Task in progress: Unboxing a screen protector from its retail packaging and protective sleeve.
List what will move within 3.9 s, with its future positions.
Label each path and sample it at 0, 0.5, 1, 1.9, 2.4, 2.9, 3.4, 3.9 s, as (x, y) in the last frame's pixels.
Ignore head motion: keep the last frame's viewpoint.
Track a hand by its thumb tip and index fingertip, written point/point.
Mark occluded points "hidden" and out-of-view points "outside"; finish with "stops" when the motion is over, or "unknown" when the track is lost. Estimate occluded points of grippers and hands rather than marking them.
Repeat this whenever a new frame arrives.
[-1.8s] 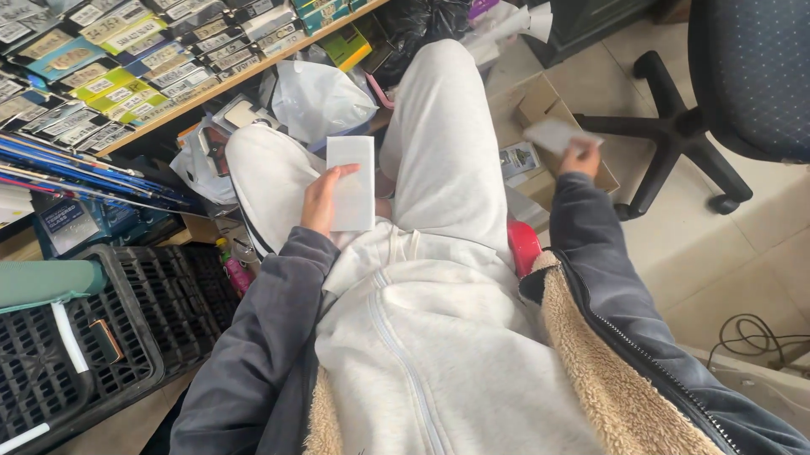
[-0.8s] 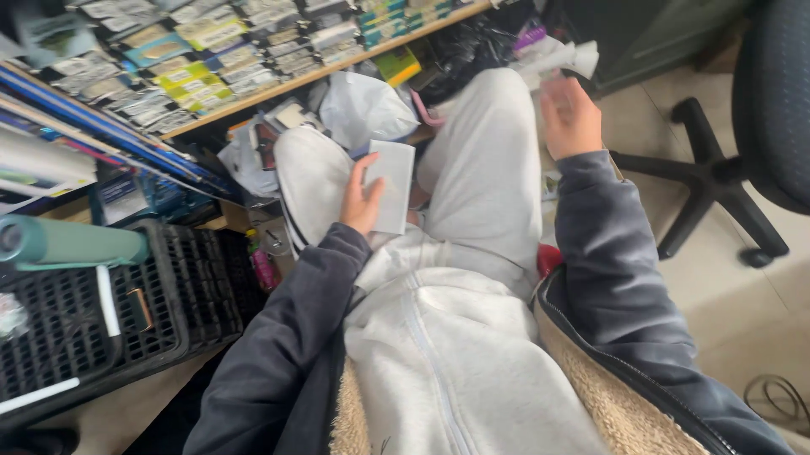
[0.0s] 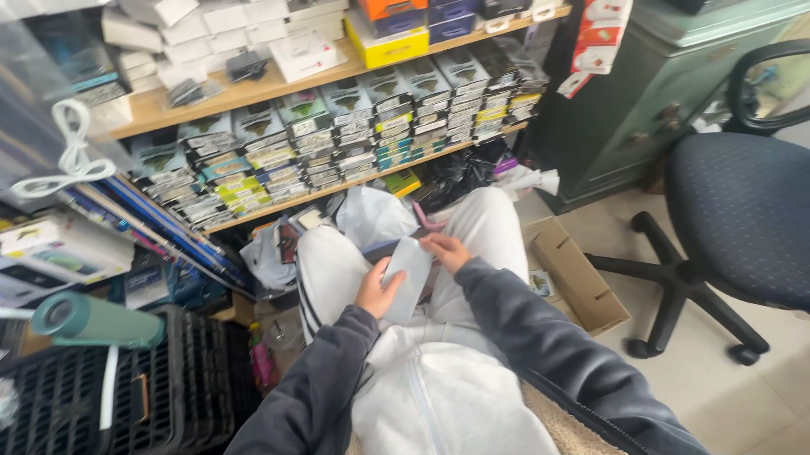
black screen protector with gold logo: hidden (430, 234) (449, 218) (413, 240) (416, 244) (409, 242) (411, 239) (400, 236)
left hand: (408, 273)/(399, 259) (412, 274)/(405, 277) (400, 266)/(397, 269) (396, 261)/(395, 260) (399, 264)/(396, 262) (394, 264)/(387, 260) (389, 262)/(387, 257) (387, 255)/(383, 252)
right hand: (422, 242)/(421, 246) (442, 220)/(440, 224) (469, 200)/(468, 216) (408, 247)/(397, 232) (422, 229)/(428, 205) (420, 232)/(427, 206) (424, 228)/(430, 205) (421, 233)/(420, 211)

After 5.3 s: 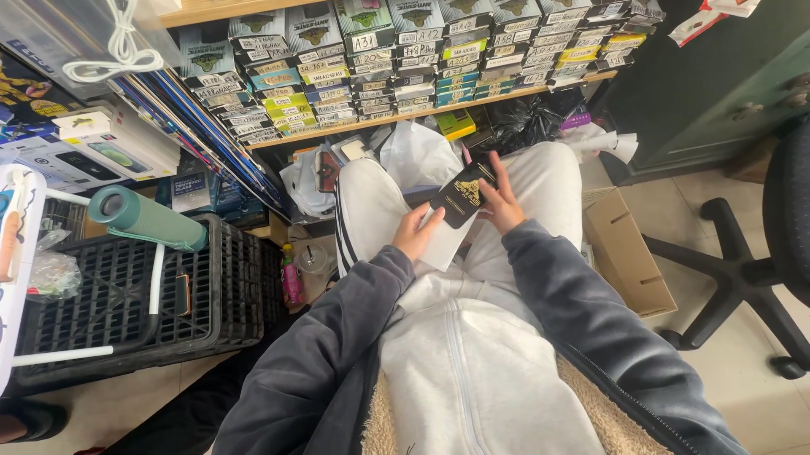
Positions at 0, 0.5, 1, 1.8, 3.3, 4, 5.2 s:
black screen protector with gold logo: (466, 192) (468, 193) (467, 192) (448, 181) (464, 191) (464, 188) (453, 181)
left hand: (445, 212)/(447, 212) (447, 212)/(448, 207) (445, 210)/(446, 208) (431, 201)/(430, 196) (444, 212)/(444, 212) (439, 213)/(439, 211) (432, 202)/(422, 200)
right hand: (479, 180)/(494, 151) (482, 178)/(493, 152) (477, 181)/(481, 155) (456, 203)/(448, 179) (464, 193)/(465, 167) (452, 214)/(444, 186) (456, 200)/(450, 175)

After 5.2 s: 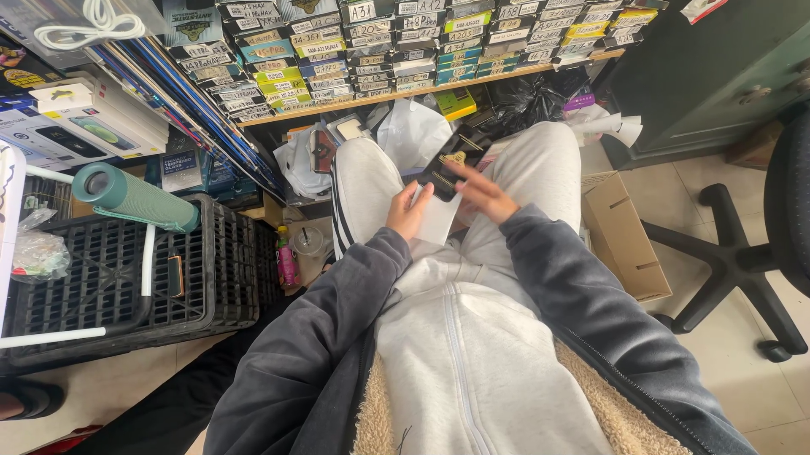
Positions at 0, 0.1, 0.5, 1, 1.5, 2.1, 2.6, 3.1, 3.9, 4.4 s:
white protective sleeve: (438, 210) (433, 208) (438, 209) (437, 210) (447, 215) (442, 217) (445, 214) (449, 222) (447, 214) (444, 216)
black screen protector with gold logo: (452, 162) (445, 161) (454, 166) (446, 159) (465, 173) (465, 175) (467, 175) (465, 174) (497, 140) (483, 152)
left hand: (430, 184)/(420, 182) (426, 187)/(426, 180) (431, 186)/(419, 183) (428, 181)/(417, 181) (443, 193)/(443, 188) (444, 194)/(446, 189) (439, 191)/(439, 188) (455, 203)/(451, 199) (443, 196)/(443, 200) (442, 194)/(442, 197)
right hand: (455, 182)/(450, 156) (446, 206)/(433, 183) (476, 161)/(478, 138) (449, 200)/(436, 194) (469, 167)/(479, 137) (470, 166)/(487, 135) (472, 165)/(474, 141) (469, 164)/(469, 161) (507, 148)/(505, 140) (491, 151)/(489, 146)

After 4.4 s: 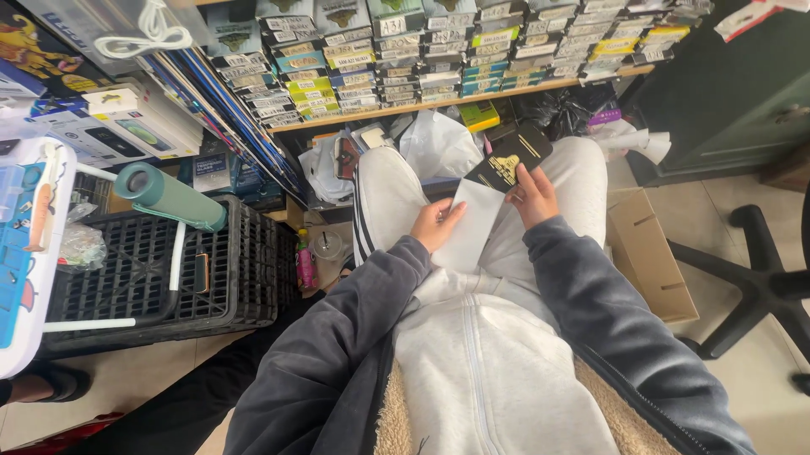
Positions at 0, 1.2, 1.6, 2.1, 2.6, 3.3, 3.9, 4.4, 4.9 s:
white protective sleeve: (466, 226) (474, 208) (650, 170) (575, 296) (569, 289) hidden hidden hidden hidden
stack of white sleeves: hidden (592, 277) (592, 277) (592, 277) (581, 266) (618, 226) (571, 49) (460, 55) (496, 150)
left hand: (466, 204)/(465, 208) (464, 197)/(468, 202) (464, 192)/(473, 202) (462, 201)/(467, 209) (465, 202)/(468, 210) (470, 197)/(475, 206) (494, 162)/(528, 200) (484, 203)/(511, 193) (483, 225)/(492, 217)
right hand: (518, 164)/(515, 159) (490, 181)/(498, 168) (678, 188)/(706, 175) (587, 311)/(600, 305) (573, 297)/(596, 302) (607, 270)/(624, 273) (559, 198)/(534, 183) (478, 162)/(458, 114) (528, 133)/(501, 133)

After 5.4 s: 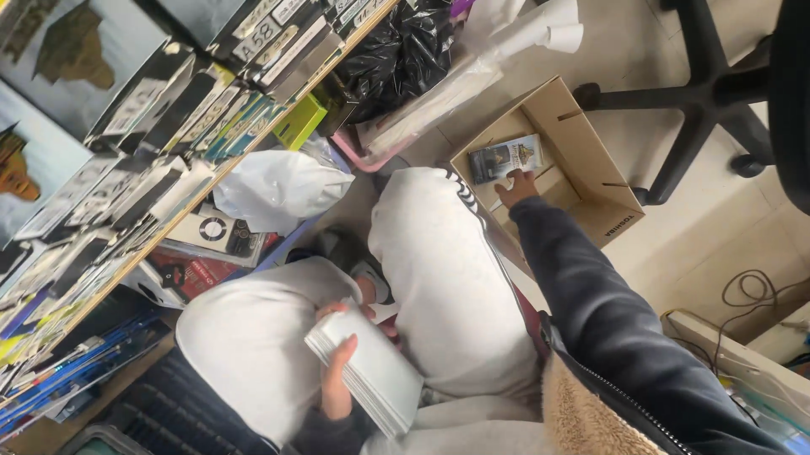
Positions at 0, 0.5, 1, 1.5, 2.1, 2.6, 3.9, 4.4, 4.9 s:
stack of white sleeves: (367, 368) (369, 332) (363, 325) (361, 344) outside outside outside outside outside
screen protector retail box: (505, 158) (505, 158) (507, 159) (506, 155) (526, 176) (164, 444) (195, 449) outside outside
left hand: (355, 339)/(347, 311) (359, 329)/(349, 304) (354, 323)/(345, 299) (360, 333)/(345, 304) outside/(180, 418) outside outside outside outside
right hand: (495, 185)/(508, 177) (472, 178)/(479, 164) (477, 174)/(527, 166) (482, 180)/(519, 152) (553, 237)/(531, 104) (234, 447)/(143, 427) (262, 450)/(175, 440) outside outside

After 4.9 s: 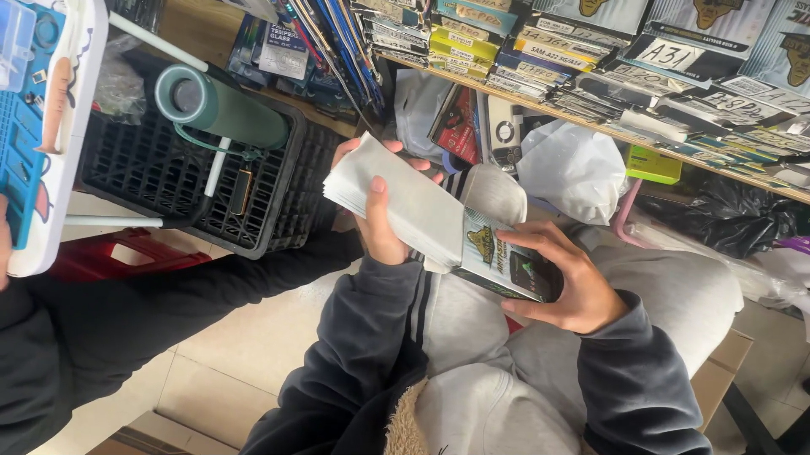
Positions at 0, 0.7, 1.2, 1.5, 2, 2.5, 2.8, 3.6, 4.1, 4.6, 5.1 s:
stack of white sleeves: (396, 201) (394, 199) (400, 199) (398, 198) (440, 195) (470, 210) (472, 214) hidden hidden hidden hidden
screen protector retail box: (506, 262) (505, 259) (512, 256) (508, 257) (514, 240) (524, 219) (527, 221) (510, 215) (515, 262) (512, 264) (506, 282)
left hand: (379, 178)/(355, 142) (372, 165)/(351, 142) (385, 174)/(357, 143) (385, 177)/(362, 134) (444, 218)/(435, 154) (485, 213)/(494, 186) (491, 215)/(500, 193) (472, 192)/(461, 162) (504, 221)/(514, 201) (510, 222)/(522, 217) (513, 238)/(534, 229)
right hand: (504, 303)/(499, 236) (502, 303)/(499, 232) (506, 302)/(508, 229) (501, 305)/(504, 230) (506, 288)/(519, 219) (505, 258)/(543, 201) (507, 252)/(547, 204) (491, 251)/(525, 201) (541, 239)/(562, 190) (527, 238)/(547, 197) (559, 249)/(542, 221)

